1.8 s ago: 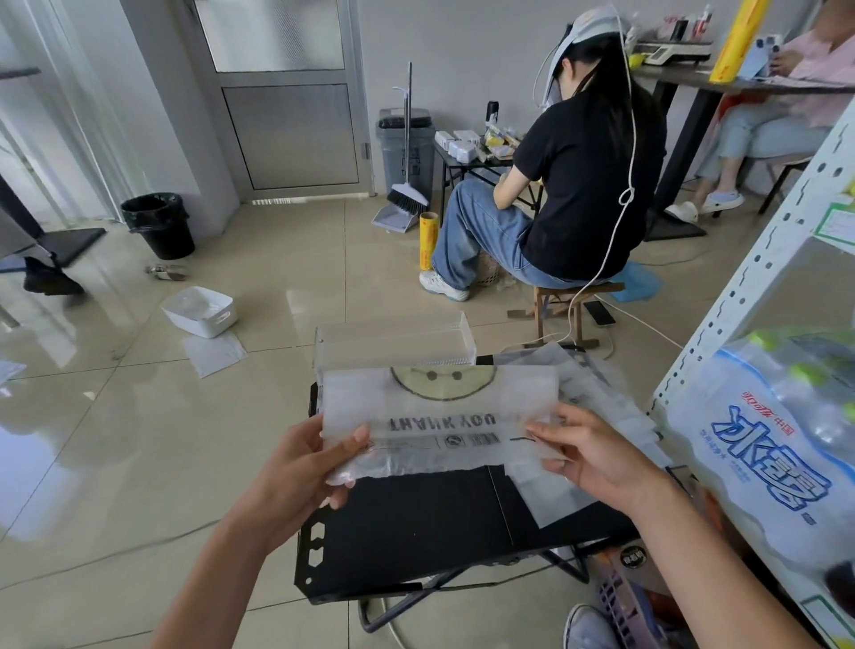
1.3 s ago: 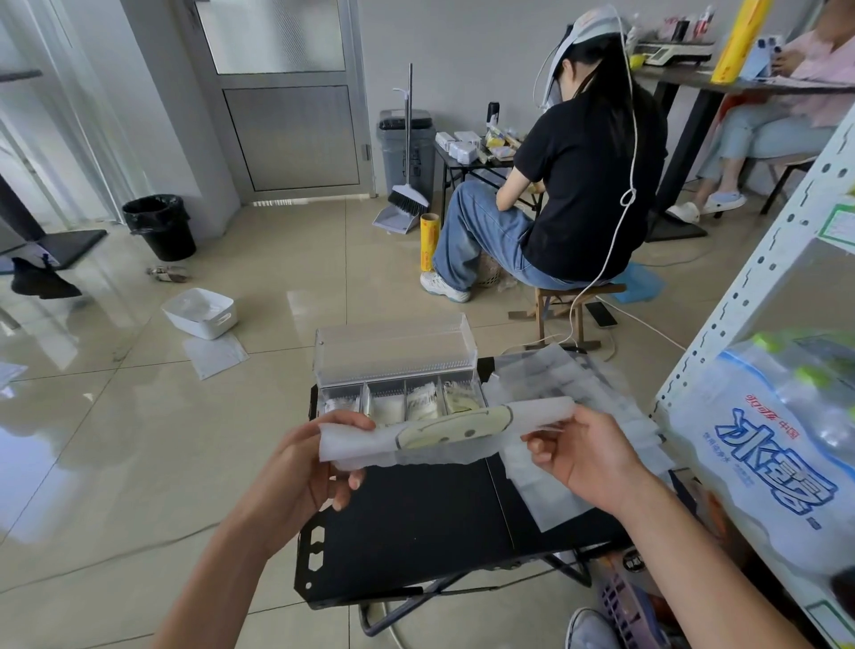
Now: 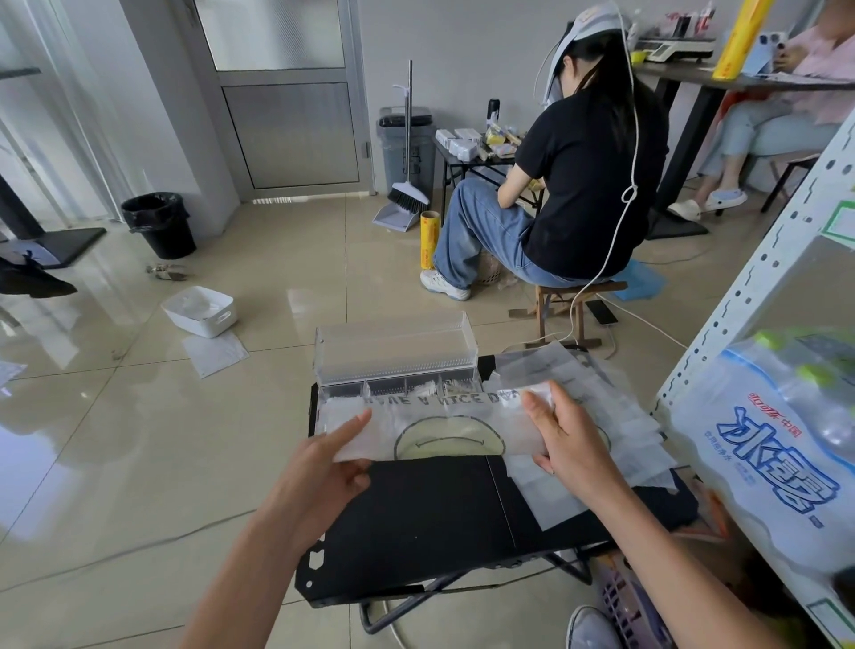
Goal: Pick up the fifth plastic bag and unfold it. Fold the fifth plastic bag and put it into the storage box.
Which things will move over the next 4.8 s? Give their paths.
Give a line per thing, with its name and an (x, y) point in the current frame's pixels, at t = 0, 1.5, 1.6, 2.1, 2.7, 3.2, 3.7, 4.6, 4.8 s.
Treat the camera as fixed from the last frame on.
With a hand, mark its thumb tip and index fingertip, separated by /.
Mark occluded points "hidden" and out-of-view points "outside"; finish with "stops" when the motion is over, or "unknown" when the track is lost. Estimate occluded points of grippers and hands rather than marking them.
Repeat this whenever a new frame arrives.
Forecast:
translucent smiley-face plastic bag: (438, 426) (458, 527) (456, 541) (453, 489) (460, 472) (460, 494) (460, 487) (445, 466) (438, 472)
left hand: (380, 417)/(373, 425) (435, 536)/(436, 551) (466, 551)/(469, 545) (461, 474)/(465, 468) (435, 461)/(450, 455) (413, 423)/(436, 420) (447, 490)/(454, 477) (415, 434)/(430, 445) (442, 463)/(417, 434)
right hand: (525, 396)/(532, 400) (502, 402)/(507, 428) (482, 419)/(489, 441) (464, 477)/(458, 473) (473, 460)/(467, 469) (473, 451)/(488, 460) (489, 422)/(461, 412) (462, 451)/(447, 451) (468, 442)/(436, 457)

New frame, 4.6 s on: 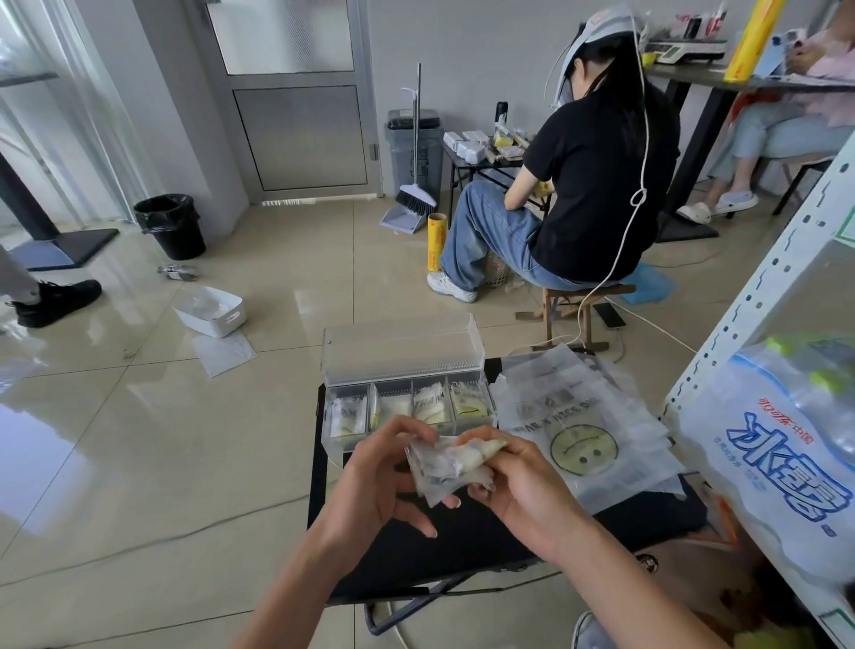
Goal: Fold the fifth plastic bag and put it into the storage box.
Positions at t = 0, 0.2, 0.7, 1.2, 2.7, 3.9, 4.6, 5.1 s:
translucent smiley-face plastic bag: (452, 468) (445, 474) (448, 460) (451, 457) (466, 431) (366, 427) (348, 412) (347, 418)
left hand: (422, 436)/(436, 447) (448, 465)/(424, 435) (435, 454)/(432, 464) (451, 449)/(456, 455) (455, 450)/(449, 447) (352, 417)/(346, 405) (330, 399)/(330, 396) (330, 397)/(338, 391)
right hand: (468, 453)/(453, 453) (474, 445)/(442, 459) (463, 446)/(453, 454) (473, 421)/(466, 444) (499, 410)/(493, 430) (376, 414)/(377, 417) (355, 393)/(359, 400) (348, 405)/(348, 402)

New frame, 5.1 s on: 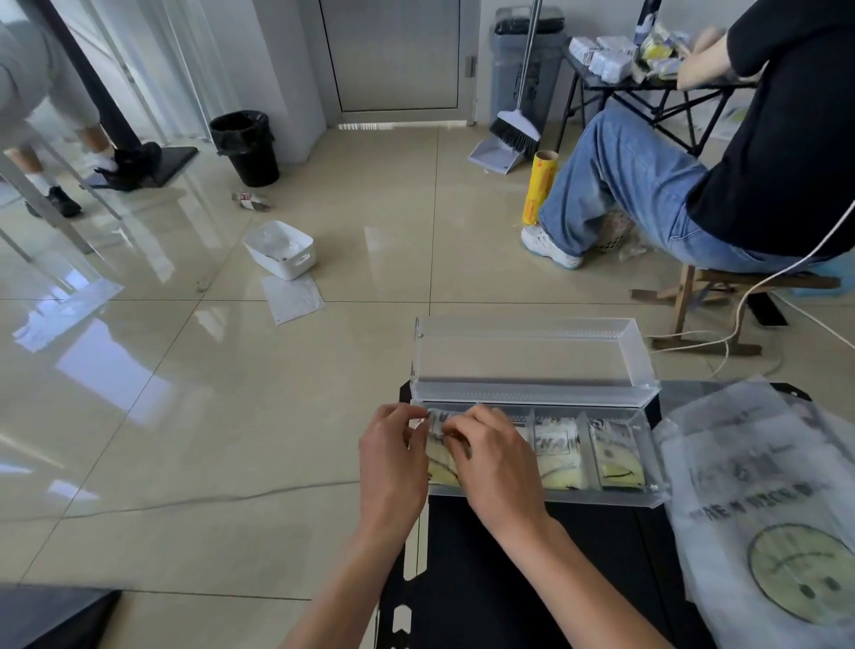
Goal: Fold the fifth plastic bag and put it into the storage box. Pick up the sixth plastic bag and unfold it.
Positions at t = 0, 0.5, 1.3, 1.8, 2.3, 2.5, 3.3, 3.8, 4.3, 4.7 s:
translucent smiley-face plastic bag: (440, 452) (431, 437) (441, 465) (469, 494) stops
translucent smiley-face plastic bag: (775, 529) (775, 529) (775, 529) (777, 533) (805, 603) (814, 600) (644, 632) (571, 611) (620, 583) (619, 624)
left hand: (419, 420)/(431, 413) (447, 474)/(458, 449) (481, 509)/(467, 528) outside outside outside/(703, 525) (557, 575)/(547, 499) (579, 640)/(577, 565) (534, 578)/(568, 546) (498, 639)/outside
right hand: (444, 436)/(442, 428) (455, 433)/(444, 437) (510, 448)/(493, 436) (701, 610)/(730, 556) outside outside outside/(794, 561) outside/(746, 565) outside/(812, 549) outside

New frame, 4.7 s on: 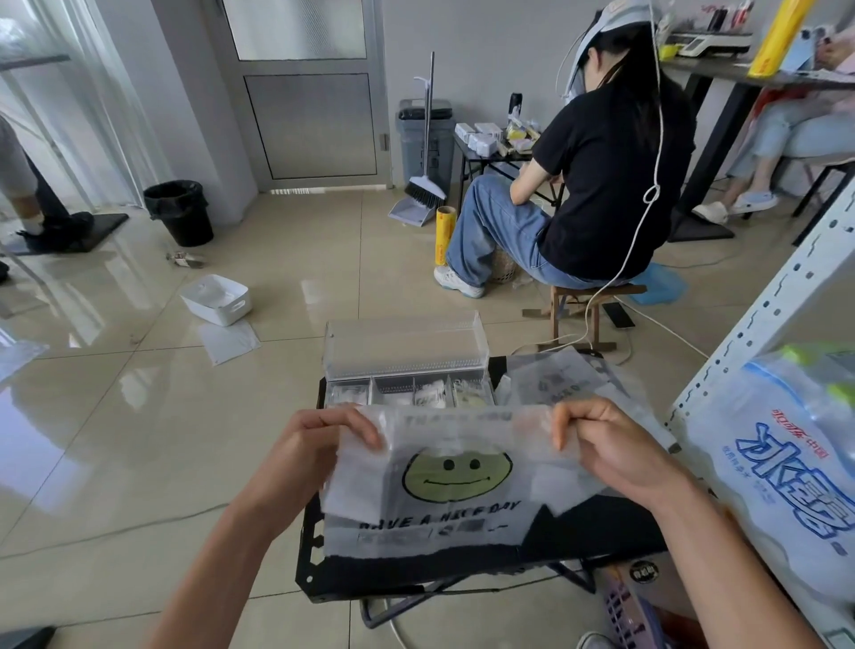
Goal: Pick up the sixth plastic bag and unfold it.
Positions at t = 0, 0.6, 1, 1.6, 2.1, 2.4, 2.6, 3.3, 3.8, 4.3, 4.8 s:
translucent smiley-face plastic bag: (452, 479) (459, 431) (461, 432) (462, 446) (430, 450) (456, 457) (467, 457) (458, 478) (448, 449) (456, 439) (463, 443)
left hand: (347, 440)/(371, 452) (375, 420)/(391, 418) (359, 398)/(387, 425) (376, 441)/(385, 424) (356, 410)/(370, 394) (376, 436)/(383, 435) (374, 439)/(388, 429) (352, 430)/(365, 431) (386, 434)/(378, 406) (363, 390)/(383, 400) (386, 445)/(383, 412)
right hand: (558, 437)/(563, 444) (547, 394)/(549, 365) (552, 382)/(548, 378) (553, 374)/(540, 375) (531, 435)/(516, 412) (546, 415)/(530, 405) (552, 405)/(537, 394) (543, 401)/(533, 406) (540, 409)/(533, 378) (536, 391)/(528, 383) (544, 415)/(530, 403)

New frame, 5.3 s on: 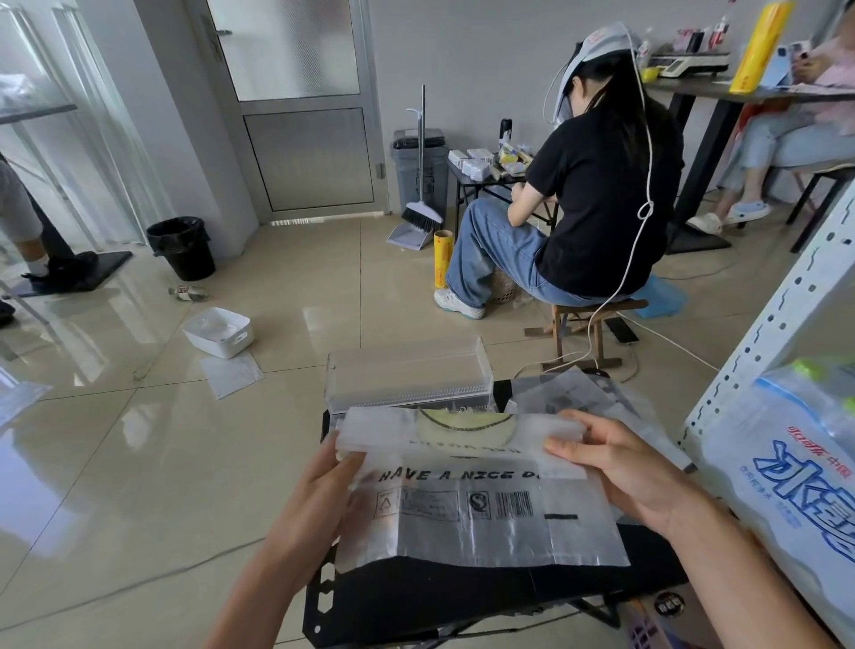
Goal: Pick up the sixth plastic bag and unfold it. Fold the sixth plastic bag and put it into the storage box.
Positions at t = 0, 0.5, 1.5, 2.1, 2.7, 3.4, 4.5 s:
translucent smiley-face plastic bag: (470, 487) (469, 471) (473, 469) (475, 451) (476, 448) (461, 455) (458, 574)
left hand: (362, 451)/(380, 437) (358, 441)/(363, 456) (380, 467)/(382, 475) (375, 447)/(390, 427) (369, 455)/(391, 427) (377, 463)/(385, 458) (444, 571)/(424, 546)
right hand: (542, 446)/(536, 428) (543, 439)/(535, 426) (554, 442)/(537, 430) (562, 437)/(545, 419) (577, 429)/(558, 419) (541, 457)/(536, 435) (509, 568)/(511, 520)

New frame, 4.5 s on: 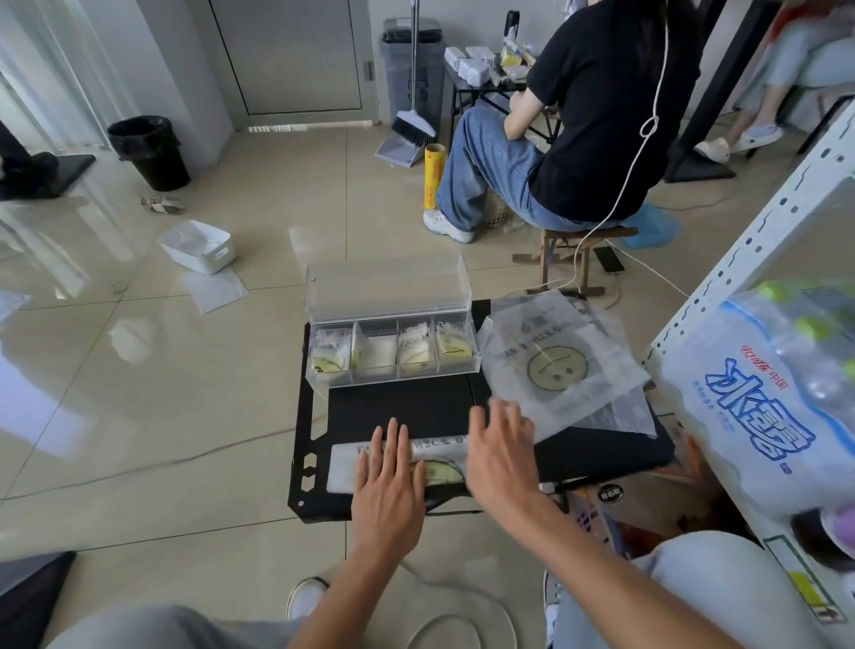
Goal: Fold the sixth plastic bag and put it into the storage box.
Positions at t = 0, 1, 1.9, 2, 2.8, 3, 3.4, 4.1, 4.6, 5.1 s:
translucent smiley-face plastic bag: (427, 464) (404, 471) (376, 464) (371, 465) (357, 475) (354, 475) (361, 477) (384, 474) (388, 475) (403, 477)
left hand: (415, 462)/(399, 442) (339, 458)/(313, 426) (425, 521)/(398, 458) (424, 526)/(401, 466) (412, 551)/(395, 481) (380, 562)/(351, 499) (354, 541)/(345, 465) (369, 522)/(347, 454) (395, 510)/(399, 450) (396, 493)/(391, 456)
right hand: (473, 460)/(478, 422) (459, 484)/(466, 432) (388, 432)/(400, 428) (353, 420)/(377, 425) (350, 461)/(352, 461) (346, 464)/(352, 457) (368, 461)/(372, 455) (412, 508)/(408, 515) (417, 517)/(420, 521) (421, 480)/(430, 498)

